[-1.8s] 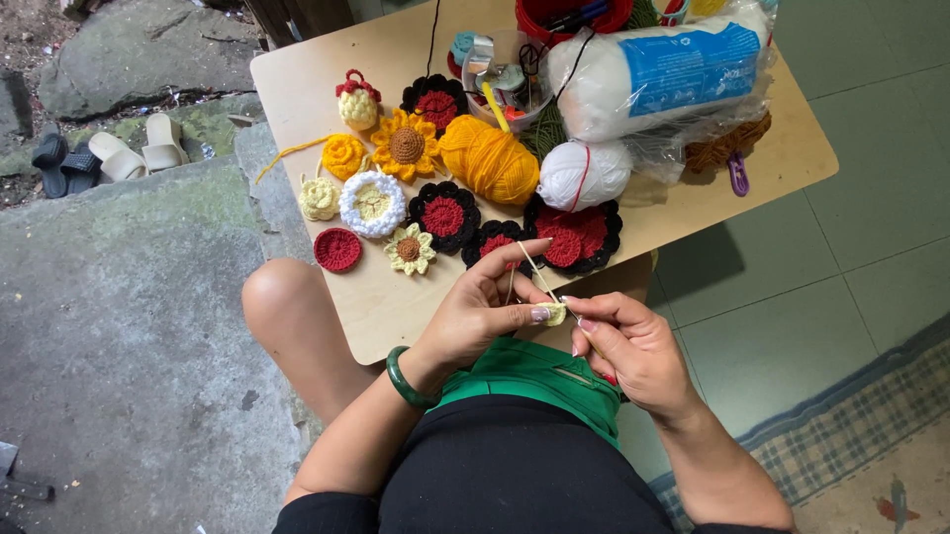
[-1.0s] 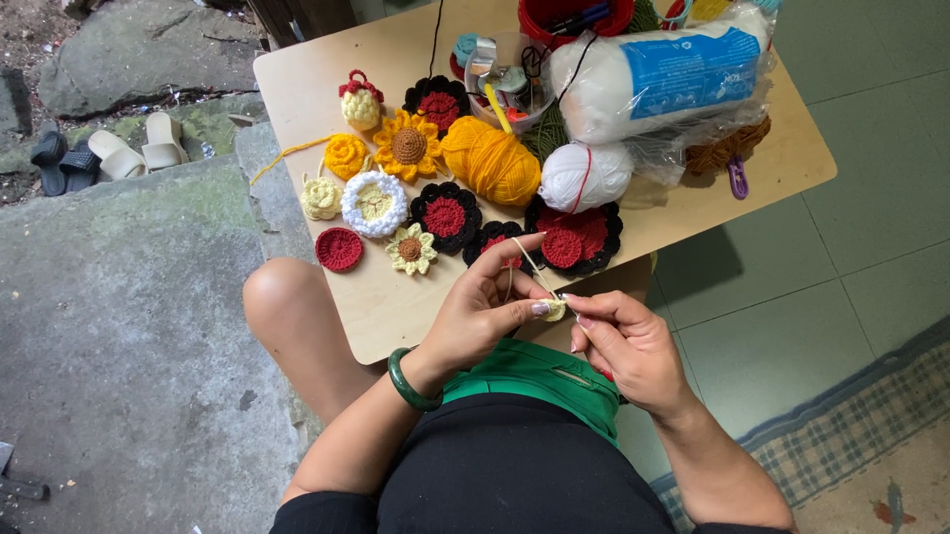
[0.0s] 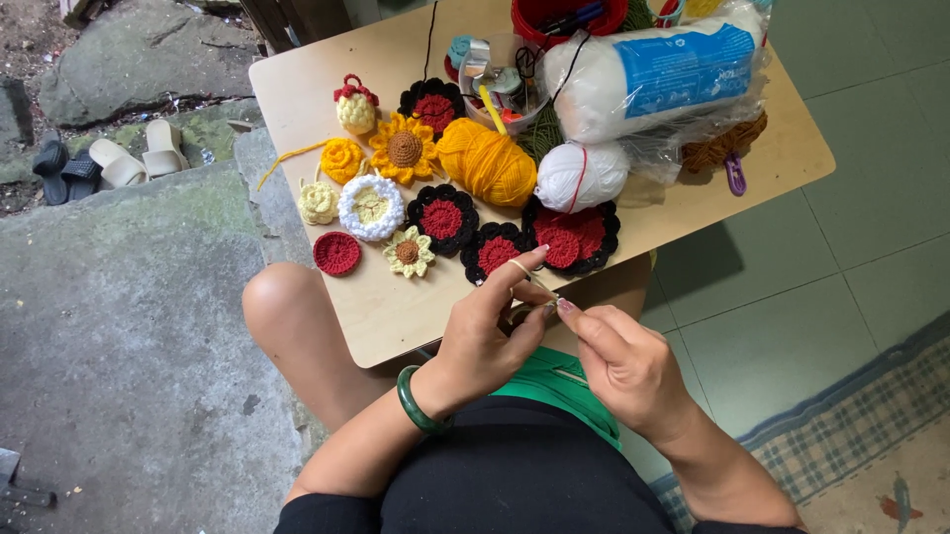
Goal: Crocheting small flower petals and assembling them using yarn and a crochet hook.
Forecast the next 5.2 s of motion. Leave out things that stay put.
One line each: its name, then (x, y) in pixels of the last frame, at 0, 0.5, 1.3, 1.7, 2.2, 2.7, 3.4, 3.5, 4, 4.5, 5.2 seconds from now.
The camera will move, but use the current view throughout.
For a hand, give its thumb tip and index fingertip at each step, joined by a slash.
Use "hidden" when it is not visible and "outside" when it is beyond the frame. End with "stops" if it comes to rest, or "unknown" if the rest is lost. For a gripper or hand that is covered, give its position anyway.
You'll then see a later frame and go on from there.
yellow-handled crochet hook: (563, 304) (567, 314) (573, 330) (581, 334) (592, 338) (602, 343) (577, 314) (576, 312) (574, 317) (584, 335) (603, 337)
left hand: (545, 314)/(546, 253) (549, 303)/(549, 264) (548, 297)/(494, 225) (559, 301)/(512, 213) (541, 302)/(531, 213) (561, 311)/(549, 220) (551, 312)/(547, 230) (550, 312)/(548, 231) (547, 316)/(556, 250) (548, 322)/(563, 261) (562, 319)/(560, 249)
right hand: (579, 326)/(554, 318) (575, 320)/(557, 306) (573, 304)/(564, 286) (572, 304)/(562, 291) (579, 312)/(556, 296) (591, 314)/(582, 294) (578, 315)/(572, 308) (579, 318)/(571, 309) (587, 326)/(573, 320) (589, 332)/(578, 329) (588, 306)/(569, 284)

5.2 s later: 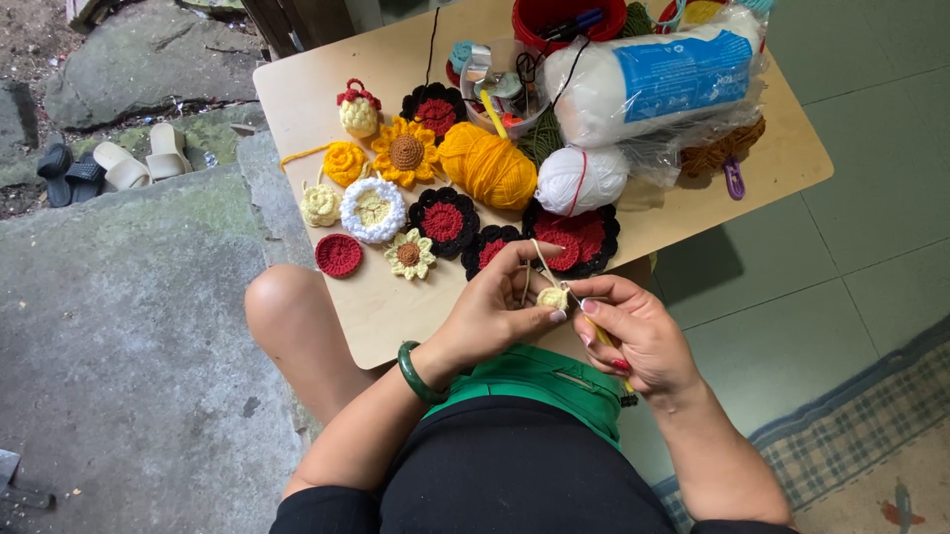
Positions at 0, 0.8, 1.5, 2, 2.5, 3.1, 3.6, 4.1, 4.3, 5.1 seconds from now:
small pale yellow crochet piece: (552, 300) (541, 279) (532, 288) (544, 291) (549, 298) (538, 299) (536, 303) (550, 304) (554, 300) (547, 287)
yellow-handled crochet hook: (603, 337) (582, 316) (559, 313) (571, 335) (577, 310) (574, 313) (574, 319) (604, 351) (582, 323) (573, 286)
left hand: (562, 319)/(560, 250) (520, 296)/(525, 230) (538, 293)/(523, 227) (533, 296)/(555, 250) (556, 303)/(525, 222) (544, 301)/(524, 227) (541, 309)/(539, 250) (568, 309)/(575, 285) (570, 310)/(565, 308) (547, 292)/(543, 298)
right hand: (587, 306)/(569, 285) (571, 287)/(556, 265) (559, 300)/(542, 279) (558, 303)/(543, 277) (579, 308)/(588, 283) (576, 316)/(571, 300) (583, 323)/(577, 304) (586, 315)/(573, 290) (579, 313)/(566, 289) (567, 298)/(563, 262)

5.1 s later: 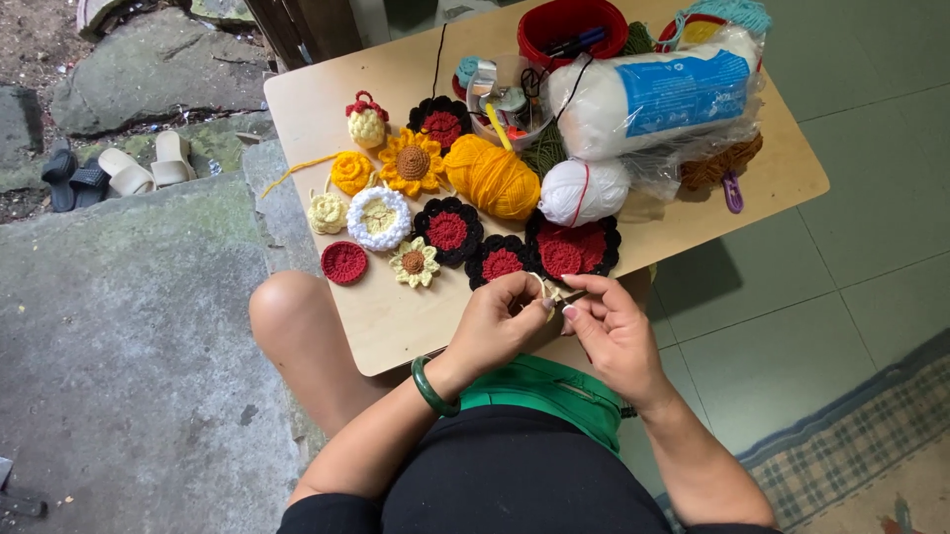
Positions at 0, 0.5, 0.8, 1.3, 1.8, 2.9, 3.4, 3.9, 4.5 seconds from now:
small pale yellow crochet piece: (549, 298) (522, 289) (523, 296) (524, 288) (528, 293) (528, 302) (532, 303) (536, 308) (541, 317)
yellow-handled crochet hook: (576, 297) (630, 279) (646, 277) (631, 245) stops
purple thread snips: (732, 191) (732, 191) (732, 191) (736, 183) (756, 201) (563, 316) (566, 317) (567, 321) (639, 274)
left hand: (549, 303)/(545, 309) (522, 291)/(522, 297) (524, 299)/(522, 306) (529, 287)/(529, 291) (529, 284)/(524, 296) (526, 305)/(524, 313) (530, 307)/(530, 316) (535, 316)/(532, 324) (538, 324)/(537, 328)
right hand: (569, 309)/(565, 274) (628, 283)/(628, 269) (641, 234)/(658, 230) (730, 185)/(759, 177) (765, 220)/(766, 217) (555, 319)/(562, 292) (557, 320)/(561, 295) (553, 319)/(561, 293) (640, 282)/(645, 260)

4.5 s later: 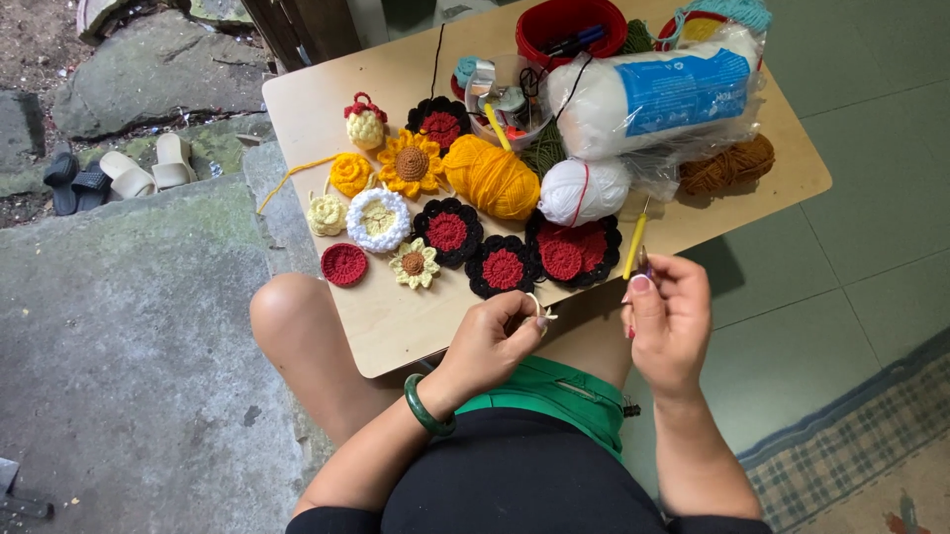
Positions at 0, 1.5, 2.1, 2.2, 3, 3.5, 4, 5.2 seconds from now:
small pale yellow crochet piece: (543, 316) (513, 294) (513, 296) (515, 293) (517, 295) (517, 295) (518, 303) (495, 267)
purple thread snips: (643, 273) (542, 295) (546, 293) (546, 293) (551, 294) (551, 298) (557, 304) (549, 272)
left hand: (540, 323)/(540, 327) (510, 287)/(513, 279) (504, 287)/(504, 272) (507, 294)/(506, 277) (508, 302)/(501, 273) (510, 294)/(509, 272) (517, 298)/(523, 283) (491, 267)/(487, 255)
right hand: (643, 279)/(647, 258) (524, 285)/(519, 288) (521, 290)/(518, 292) (524, 285)/(524, 288) (528, 290)/(526, 295) (531, 288)/(535, 297) (525, 291)/(520, 284) (535, 258)/(522, 263)

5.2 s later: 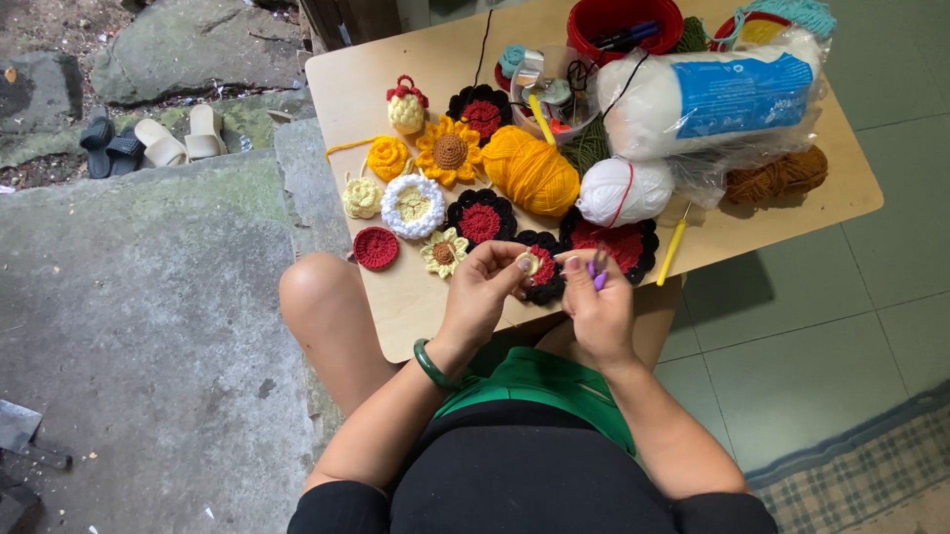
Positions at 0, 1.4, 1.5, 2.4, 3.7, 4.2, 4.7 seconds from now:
small pale yellow crochet piece: (530, 264) (497, 259) (506, 257) (512, 224) (578, 246) (597, 233) (598, 264)
purple thread snips: (597, 274) (544, 262) stops
white yarn ball: (625, 191) (625, 191) (625, 191) (582, 227) (614, 198) (637, 197) (621, 197)
left hand: (526, 263)/(523, 251) (496, 261)/(495, 239) (509, 257)/(511, 241) (516, 225)/(518, 222) (579, 249)/(585, 246) (601, 233)/(604, 232) (610, 228)/(612, 220)
right hand: (573, 258)/(559, 262) (600, 238)/(606, 227) (647, 231)/(662, 217) (592, 259)/(642, 257) (773, 325)/(765, 328) unknown

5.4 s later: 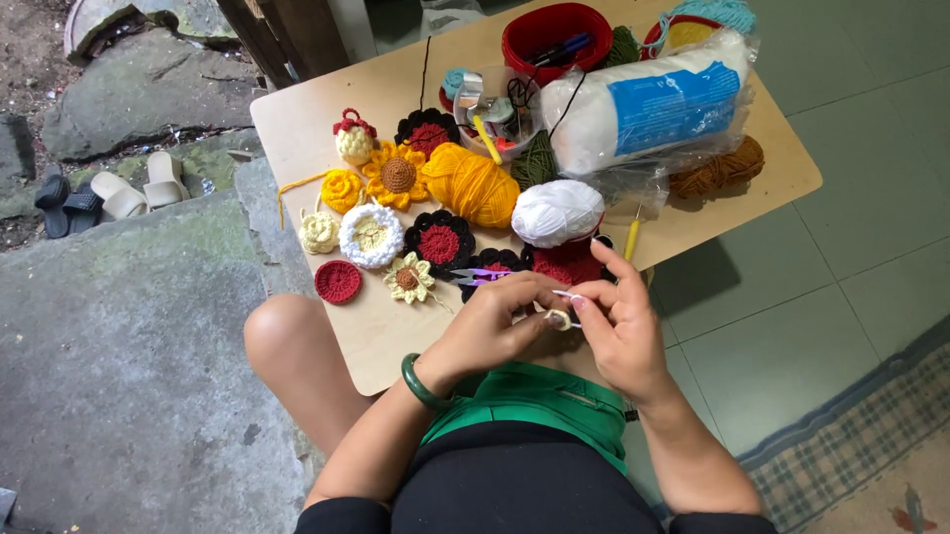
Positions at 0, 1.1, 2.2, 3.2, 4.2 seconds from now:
small pale yellow crochet piece: (557, 319) (510, 271) (538, 308) (540, 323) hidden
yellow-handled crochet hook: (631, 240) hidden hidden (574, 320) (577, 322)
left hand: (558, 318)/(565, 313) (506, 266)/(502, 265) (493, 291)/(495, 306) (506, 314)/(527, 313) (539, 311)/(538, 305)
right hand: (577, 302)/(594, 241) (686, 268)/(688, 250) (549, 299)/(545, 310) (547, 313)/(545, 320) (550, 302)/(549, 298)

